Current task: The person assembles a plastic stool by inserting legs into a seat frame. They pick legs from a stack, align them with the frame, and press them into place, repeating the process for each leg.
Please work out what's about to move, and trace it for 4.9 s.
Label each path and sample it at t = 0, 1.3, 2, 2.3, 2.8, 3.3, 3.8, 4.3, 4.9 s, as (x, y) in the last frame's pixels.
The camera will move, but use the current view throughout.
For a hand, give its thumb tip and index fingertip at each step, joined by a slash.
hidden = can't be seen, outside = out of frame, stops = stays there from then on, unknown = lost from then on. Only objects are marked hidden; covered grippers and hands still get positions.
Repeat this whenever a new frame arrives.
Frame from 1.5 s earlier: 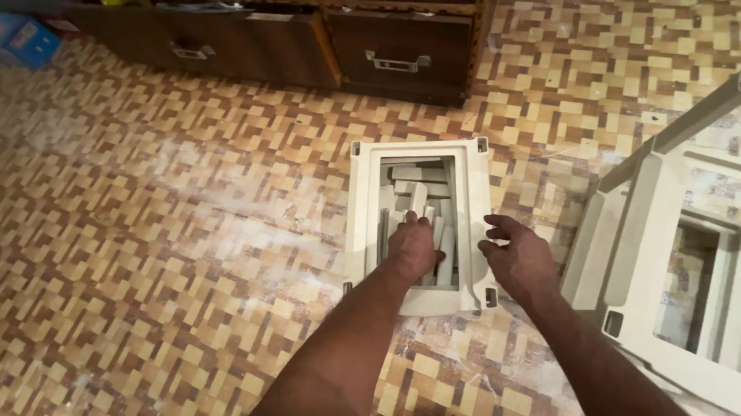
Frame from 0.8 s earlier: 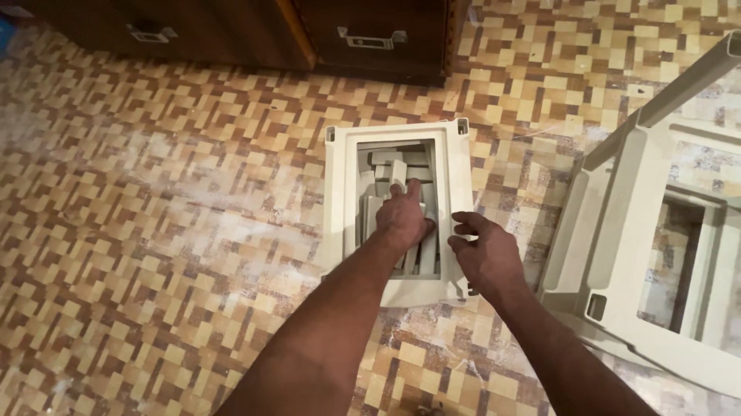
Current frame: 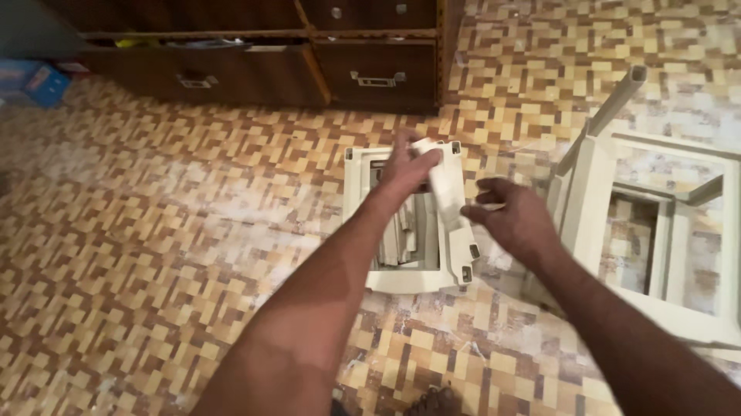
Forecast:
cream plastic stool leg: (443, 185) (582, 252) (616, 250) (652, 226) (699, 253) (734, 276) (719, 287) (711, 317) (657, 284)
left hand: (438, 157)/(417, 135) (420, 220)/(393, 193) (492, 215)/(475, 188) (649, 192)/(631, 213) (681, 217)/(652, 208) (699, 230)/(676, 212) (728, 271)/(677, 223) (702, 288)/(685, 232) (564, 294)/(559, 257)
right hand: (466, 211)/(482, 186) (574, 252)/(575, 244) (624, 252)/(604, 252) (677, 229)/(626, 219) (668, 256)/(649, 247) (700, 277)/(684, 262) (689, 281)/(667, 265) (687, 303)/(666, 274) (621, 284)/(634, 259)

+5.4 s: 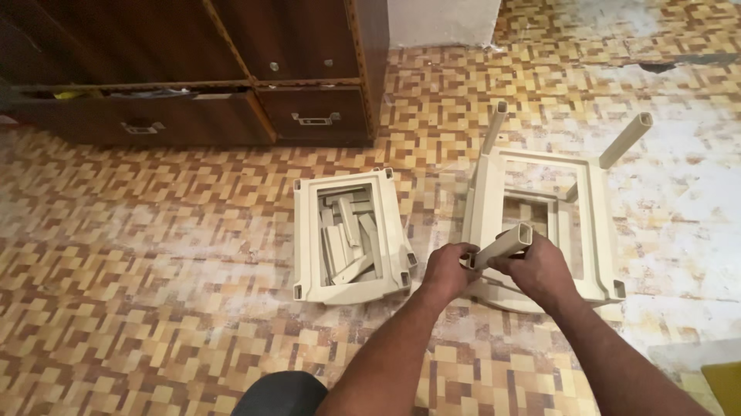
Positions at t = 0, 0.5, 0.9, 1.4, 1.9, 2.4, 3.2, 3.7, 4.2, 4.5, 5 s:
cream plastic stool leg: (501, 246) (500, 242) (488, 247) (489, 248) (485, 250) stops
left hand: (477, 276)/(474, 250) (481, 273)/(476, 249) (478, 274)/(474, 253) (481, 275)/(474, 252) (490, 274)/(480, 253) (485, 272)/(477, 251) (412, 238)/(405, 228) (363, 239)/(356, 237) (363, 242)/(343, 223) (364, 246)/(346, 228) (369, 246)/(349, 234)
right hand: (493, 263)/(504, 247) (489, 262)/(503, 245) (479, 262)/(490, 246) (479, 266)/(492, 251) (481, 265)/(492, 248) (483, 269)/(487, 251) (487, 213)/(476, 195) (397, 240)/(394, 224) (383, 244)/(379, 231) (383, 244)/(379, 232) (390, 246)/(384, 234)

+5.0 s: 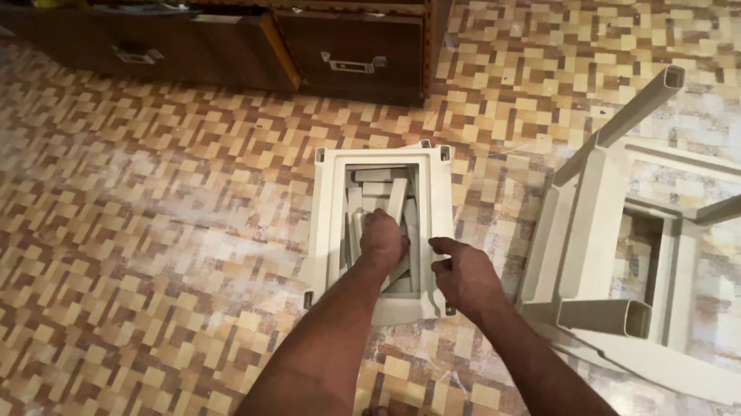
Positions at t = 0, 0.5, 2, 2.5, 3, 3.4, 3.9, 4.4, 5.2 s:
cream plastic stool leg: (395, 209) (396, 206) outside outside outside outside outside outside outside
left hand: (405, 240)/(381, 219) (407, 239)/(383, 223) outside outside outside outside outside outside outside
right hand: (440, 267)/(432, 243) (454, 281)/(452, 249) outside outside outside outside outside outside outside

